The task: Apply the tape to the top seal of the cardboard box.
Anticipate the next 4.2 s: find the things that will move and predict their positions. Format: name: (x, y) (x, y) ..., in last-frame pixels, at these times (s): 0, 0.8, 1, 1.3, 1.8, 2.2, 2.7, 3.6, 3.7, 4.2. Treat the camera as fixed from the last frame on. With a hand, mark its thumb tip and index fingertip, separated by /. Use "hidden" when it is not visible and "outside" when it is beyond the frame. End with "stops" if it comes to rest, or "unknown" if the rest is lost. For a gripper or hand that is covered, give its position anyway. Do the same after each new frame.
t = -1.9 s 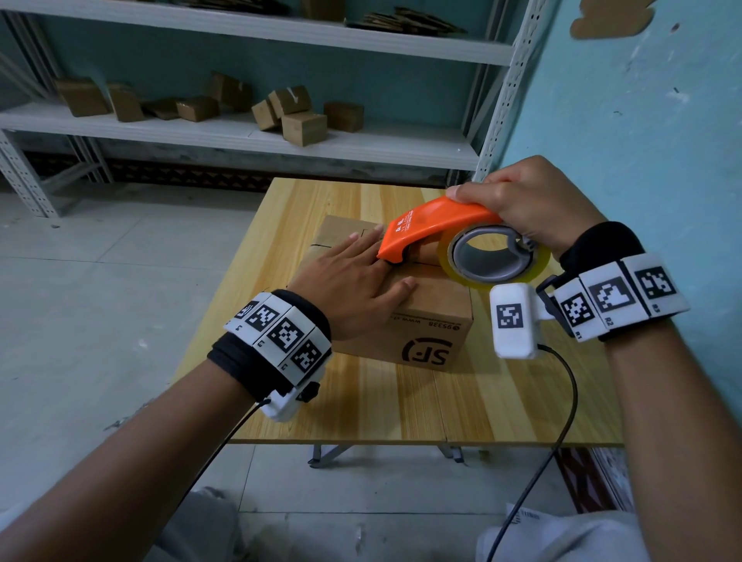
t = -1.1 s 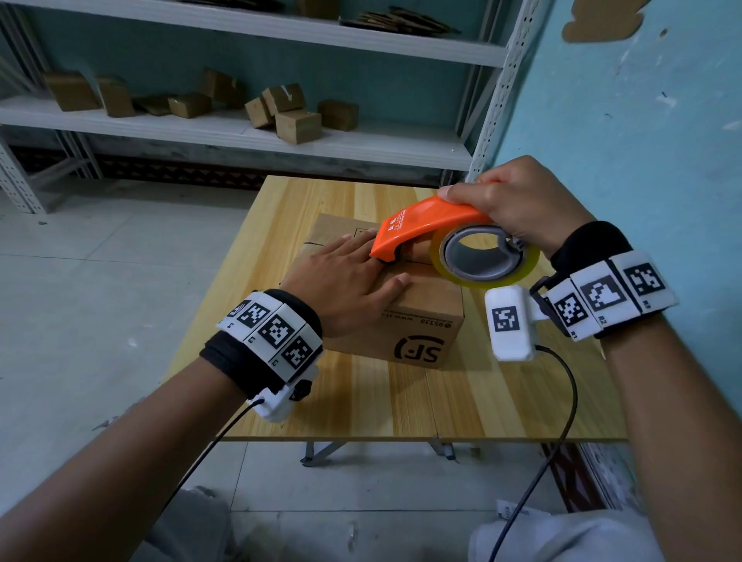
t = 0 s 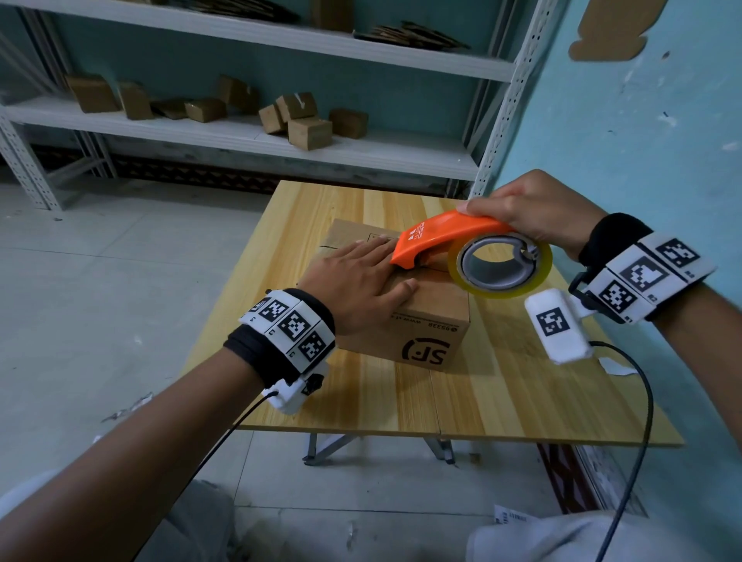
brown SF cardboard box: (390, 295) (392, 297) (392, 297) (392, 294) (370, 291) (369, 290) (368, 291) stops
orange tape dispenser: (473, 250) (491, 254) (496, 256) (535, 257) (508, 258) (506, 265) (506, 267) (505, 270) stops
left hand: (416, 279)/(416, 233) (419, 280)/(417, 234) (418, 280)/(415, 237) (419, 279)/(414, 237) (398, 275)/(393, 230) (414, 279)/(403, 240) (416, 280)/(415, 240) (439, 292)/(438, 247) (450, 295)/(440, 246) (453, 313)/(438, 242)
right hand: (454, 202)/(489, 233) (477, 208)/(506, 241) (484, 211)/(515, 244) (527, 211)/(541, 239) (507, 216)/(503, 238) (507, 222)/(509, 249) (508, 224)/(510, 252) (506, 226)/(504, 251) stops

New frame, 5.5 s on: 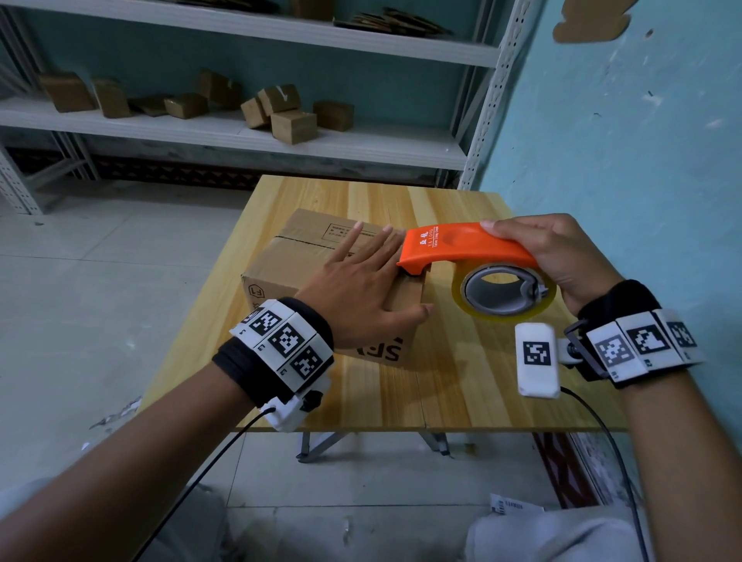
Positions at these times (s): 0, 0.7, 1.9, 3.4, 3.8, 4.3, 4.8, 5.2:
orange tape dispenser: (479, 265) (479, 266) (491, 270) (527, 288) (527, 291) (509, 290) stops
right hand: (482, 219)/(484, 250) (484, 219)/(484, 250) (494, 225)/(496, 252) (533, 245)/(529, 272) (531, 248)/(526, 273) (513, 247)/(512, 273) (514, 248)/(510, 276) (522, 248)/(514, 273)

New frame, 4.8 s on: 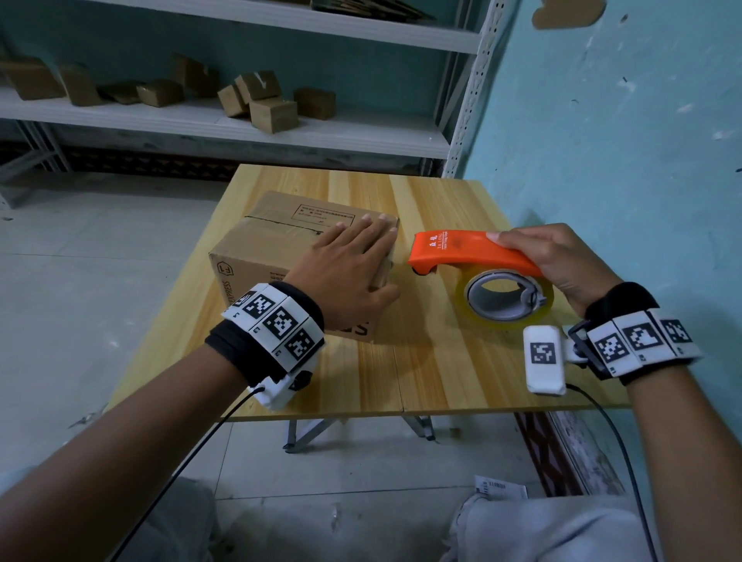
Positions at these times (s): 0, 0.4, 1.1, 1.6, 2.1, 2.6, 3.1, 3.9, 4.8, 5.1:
orange tape dispenser: (483, 272) (488, 272) (491, 283) (468, 283) (451, 266) (445, 249) (446, 241) (420, 284) (449, 240) (434, 247)
right hand: (488, 232)/(485, 260) (496, 232)/(489, 257) (485, 248)/(499, 275) (453, 250)/(479, 271) (432, 241)/(468, 259) (418, 230)/(451, 242) (418, 225)/(453, 234) (403, 267)/(436, 259) (456, 237)/(464, 243) (429, 256)/(444, 241)

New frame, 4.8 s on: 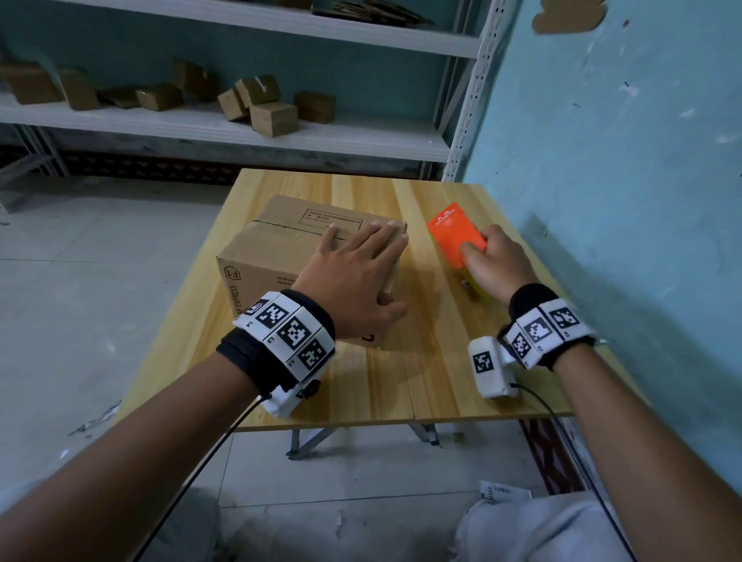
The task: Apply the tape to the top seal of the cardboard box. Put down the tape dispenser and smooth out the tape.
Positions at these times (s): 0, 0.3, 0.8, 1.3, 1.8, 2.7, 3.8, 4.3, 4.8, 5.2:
brown SF cardboard box: (314, 268) (314, 268) (322, 263) (362, 252) (361, 251) (362, 251) (363, 250) (362, 255) (365, 269) (369, 275)
orange tape dispenser: (461, 246) (447, 253) (450, 257) (444, 253) stops
left hand: (411, 298)/(409, 229) (410, 298)/(409, 228) (401, 295)/(403, 239) (365, 282)/(377, 223) (364, 280)/(373, 222) (365, 280)/(371, 222) (370, 272)/(371, 225) (367, 251)/(370, 239) (364, 244)/(362, 236) (361, 250)/(359, 214)
right hand: (464, 242)/(471, 247) (436, 261)/(451, 245) (434, 250)/(456, 226) (380, 273)/(384, 223) (377, 267)/(383, 225) (384, 293)/(386, 231) (379, 268)/(384, 229) (378, 255)/(385, 239) (372, 254)/(391, 251) (378, 254)/(382, 222)

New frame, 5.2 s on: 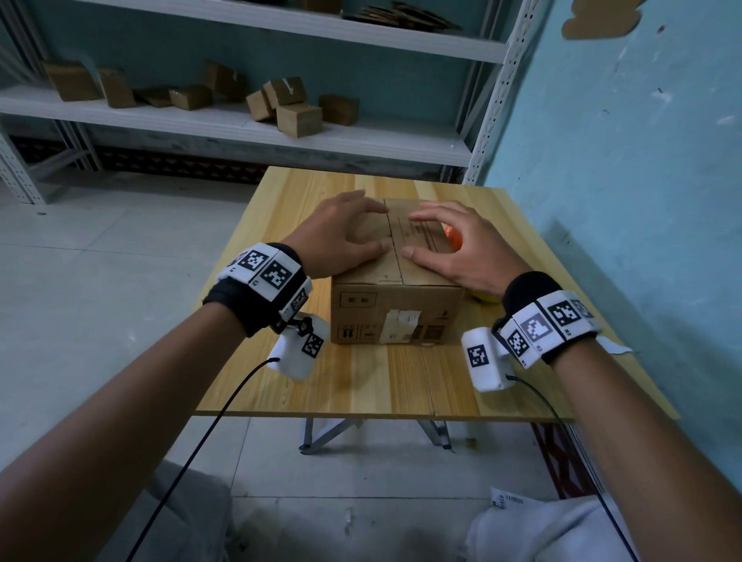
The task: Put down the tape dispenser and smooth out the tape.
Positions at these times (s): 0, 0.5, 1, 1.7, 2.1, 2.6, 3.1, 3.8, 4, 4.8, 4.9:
brown SF cardboard box: (394, 271) (398, 285) (399, 298) (399, 302) (398, 302) (398, 304) (399, 304) (400, 303) (395, 302) stops
left hand: (388, 245)/(386, 211) (393, 256)/(386, 215) (391, 251)/(384, 220) (391, 241)/(379, 212) (392, 230)/(380, 218) (388, 220)/(383, 221) (387, 219)/(384, 225) (388, 221)/(382, 222) (396, 223)/(386, 200) (396, 248)/(383, 238) (396, 253)/(382, 240)
right hand: (404, 251)/(408, 220) (406, 264)/(417, 214) (401, 266)/(420, 214) (399, 250)/(416, 224) (394, 236)/(407, 223) (400, 222)/(403, 229) (398, 223)/(393, 226) (398, 221)/(396, 223) (399, 221)/(404, 210) (395, 244)/(404, 229) (394, 249)/(403, 229)

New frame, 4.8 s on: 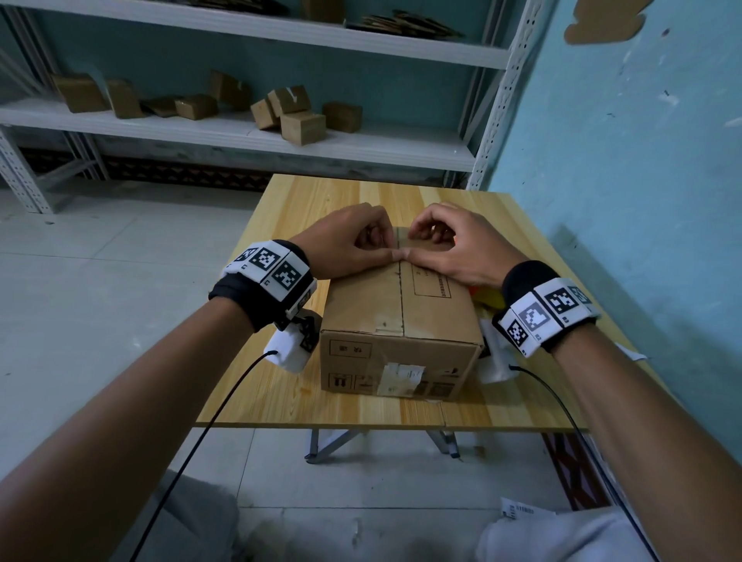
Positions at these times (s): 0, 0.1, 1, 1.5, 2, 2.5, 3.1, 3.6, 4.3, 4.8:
brown SF cardboard box: (401, 312) (400, 311) (399, 282) (398, 281) (399, 265) stops
orange tape dispenser: (482, 285) (482, 285) (482, 285) (482, 285) (482, 285) (482, 285) (492, 274) (486, 269) (493, 265) (499, 262)
left hand: (404, 255)/(390, 245) (404, 260)/(389, 246) (401, 244)/(389, 229) (396, 261)/(394, 229) (402, 252)/(402, 237) (400, 262)/(403, 239) (404, 277)/(401, 237) (403, 280)/(401, 237) (400, 281)/(399, 237) (397, 294)/(399, 241)
right hand: (402, 251)/(411, 236) (402, 256)/(410, 236) (400, 247)/(401, 239) (402, 270)/(398, 243) (402, 257)/(404, 244) (407, 270)/(402, 244) (490, 240)/(488, 249) (459, 261)/(476, 263) (406, 266)/(402, 228) (400, 307)/(399, 235)

